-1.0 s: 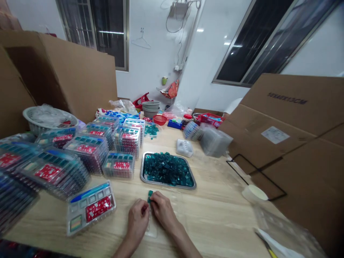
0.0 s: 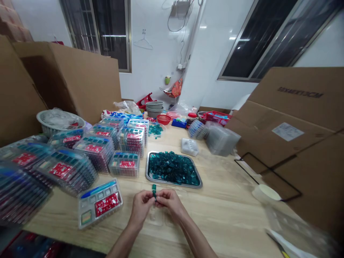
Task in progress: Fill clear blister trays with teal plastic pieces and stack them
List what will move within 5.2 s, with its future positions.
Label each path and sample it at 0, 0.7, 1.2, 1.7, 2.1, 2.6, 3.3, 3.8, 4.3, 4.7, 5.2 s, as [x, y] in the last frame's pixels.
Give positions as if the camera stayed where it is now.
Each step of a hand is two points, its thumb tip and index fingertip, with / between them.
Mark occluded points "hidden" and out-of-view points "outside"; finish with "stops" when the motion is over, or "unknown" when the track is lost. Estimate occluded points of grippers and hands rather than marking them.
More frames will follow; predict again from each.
teal square plastic piece: [155, 199] [157, 203] [157, 204] [157, 208] [157, 202] [155, 205] [152, 207] stops
teal square plastic piece: hidden hidden hidden hidden hidden hidden hidden hidden [156, 175] [155, 180] [154, 195]
left hand: [156, 198]/[156, 196] [157, 208]/[154, 199] [157, 208]/[155, 202] [155, 208]/[154, 208] [154, 204]/[151, 203] [154, 204]/[154, 201] [148, 207]/[153, 207] [150, 210]/[154, 210] [150, 207]/[152, 203] [148, 192]/[149, 190] [154, 191]/[152, 189]
right hand: [155, 197]/[155, 196] [157, 206]/[158, 201] [155, 201]/[159, 201] [156, 204]/[160, 202] [159, 199]/[164, 197] [154, 199]/[158, 200] [157, 204]/[152, 204] [161, 193]/[155, 194] [159, 177]/[156, 180] [157, 181]/[157, 182] [153, 193]/[158, 193]

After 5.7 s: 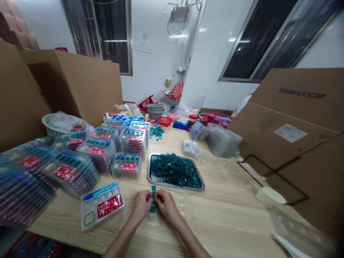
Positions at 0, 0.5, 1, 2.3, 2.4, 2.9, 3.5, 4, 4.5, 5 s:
clear blister tray: [148, 207] [148, 207] [148, 207] [148, 207] [148, 207] [148, 207] [148, 207] [148, 208] [144, 204] [144, 202]
teal square plastic piece: hidden hidden [165, 174] [156, 201] [156, 201] [155, 206] [152, 216] [151, 216] stops
teal square plastic piece: hidden hidden hidden hidden hidden hidden hidden hidden [178, 183] [184, 198]
left hand: [150, 200]/[152, 200] [151, 199]/[153, 199] [152, 197]/[152, 198] [156, 206]/[154, 203] [156, 207]/[155, 203] [153, 207]/[152, 205] [147, 207]/[146, 206] [158, 202]/[160, 197] [166, 199]/[166, 195] [187, 193]/[181, 194]
right hand: [157, 200]/[155, 202] [165, 182]/[161, 183] [168, 180]/[164, 182] [157, 204]/[157, 200] [157, 205]/[156, 199] [157, 207]/[155, 205] [155, 216]/[151, 219] [167, 201]/[163, 204] [180, 185]/[178, 184] [184, 200]/[185, 204]

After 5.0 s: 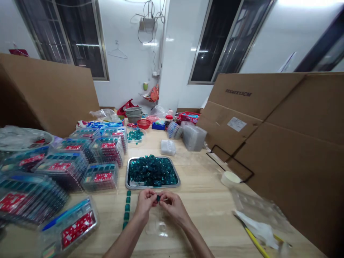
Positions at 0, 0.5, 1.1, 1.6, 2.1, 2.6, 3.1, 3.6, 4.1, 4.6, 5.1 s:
teal square plastic piece: [159, 198] [162, 207] [160, 194] [157, 192] [154, 191] stops
teal square plastic piece: hidden hidden hidden [155, 182] [160, 198] [160, 204] [157, 198] stops
teal square plastic piece: hidden hidden hidden hidden hidden hidden hidden [162, 178] [159, 192] [155, 199] [151, 202]
teal square plastic piece: hidden hidden hidden hidden hidden hidden hidden hidden [162, 197] [160, 204] [158, 207]
left hand: [161, 193]/[156, 195] [164, 207]/[160, 202] [158, 207]/[158, 206] [156, 207]/[156, 206] [161, 197]/[158, 198] [161, 204]/[156, 205] [159, 195]/[156, 195] [159, 195]/[157, 197] [159, 195]/[156, 188] [156, 196]/[154, 196] [152, 198]/[150, 198]
right hand: [159, 200]/[160, 204] [163, 211]/[160, 207] [165, 195]/[159, 194] [157, 185]/[155, 183] [159, 197]/[160, 197] [161, 205]/[162, 204] [160, 198]/[158, 199] [163, 180]/[162, 179] [163, 193]/[163, 195] [162, 203]/[162, 199] [161, 206]/[161, 203]

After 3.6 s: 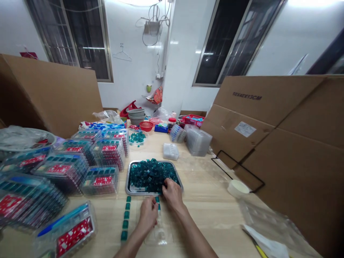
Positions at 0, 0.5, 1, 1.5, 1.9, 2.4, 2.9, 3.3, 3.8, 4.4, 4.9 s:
teal square plastic piece: [164, 184] [160, 200] [155, 208] [151, 211] [147, 213] [147, 222] [143, 224] [141, 228] [142, 230] [144, 228] [147, 235]
teal square plastic piece: hidden [163, 206] [161, 214] [159, 217] [157, 220] [156, 224] [151, 225] [150, 226] [150, 231] [181, 212] [180, 206]
left hand: [160, 203]/[158, 206] [159, 204]/[157, 195] [156, 205]/[155, 205] [152, 208]/[151, 206] [147, 212]/[146, 209] [149, 221]/[146, 217] [149, 229]/[147, 221] [149, 234]/[149, 226] [150, 230]/[145, 227] [147, 234]/[147, 223] [154, 241]/[148, 233]
right hand: [165, 186]/[163, 186] [164, 202]/[165, 203] [163, 213]/[163, 209] [162, 217]/[162, 213] [159, 219]/[160, 215] [157, 221]/[158, 216] [152, 230]/[153, 220] [153, 230]/[150, 224] [149, 230]/[154, 230] [180, 211]/[181, 209] [148, 236]/[151, 238]

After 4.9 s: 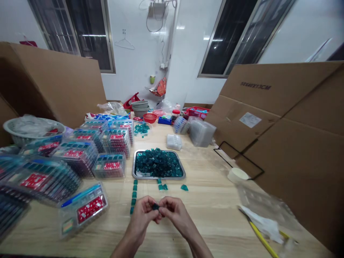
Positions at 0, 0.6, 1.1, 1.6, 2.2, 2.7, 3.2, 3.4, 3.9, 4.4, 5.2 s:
teal square plastic piece: [155, 207] [154, 206] [147, 194] [151, 203] hidden hidden [139, 180] [147, 189] [164, 214] [163, 216] [164, 214]
left hand: [162, 211]/[156, 207] [157, 211]/[154, 207] [149, 196]/[145, 193] [153, 205]/[148, 203] unknown
right hand: [157, 208]/[158, 210] [157, 207]/[160, 211] [161, 219]/[163, 220] [165, 198]/[167, 199] [162, 167]/[163, 166] [146, 111]/[147, 112] [148, 158]/[148, 157] [151, 196]/[150, 188] [164, 218]/[165, 213] [164, 218]/[167, 218] [167, 212]/[169, 212]

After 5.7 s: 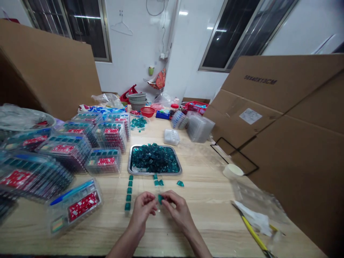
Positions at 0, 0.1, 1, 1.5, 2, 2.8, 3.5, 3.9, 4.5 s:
teal square plastic piece: [160, 199] [161, 190] [157, 191] stops
teal square plastic piece: [161, 183] [161, 183] [161, 185] [162, 195] [159, 203] [161, 213] [157, 213] [163, 221] [158, 199]
left hand: [157, 201]/[155, 200] [156, 202]/[155, 201] [153, 208]/[155, 209] [158, 202]/[159, 202] [162, 205]/[160, 208] [158, 216]/[158, 216] [161, 213]/[159, 212] [164, 221]/[163, 222] [156, 214]/[157, 217]
right hand: [162, 199]/[159, 197] [163, 192]/[159, 191] [165, 187]/[160, 185] [164, 198]/[165, 194] [161, 207]/[158, 204] [162, 213]/[158, 223] [160, 218]/[157, 210] [164, 220]/[163, 216] [164, 198]/[158, 196]

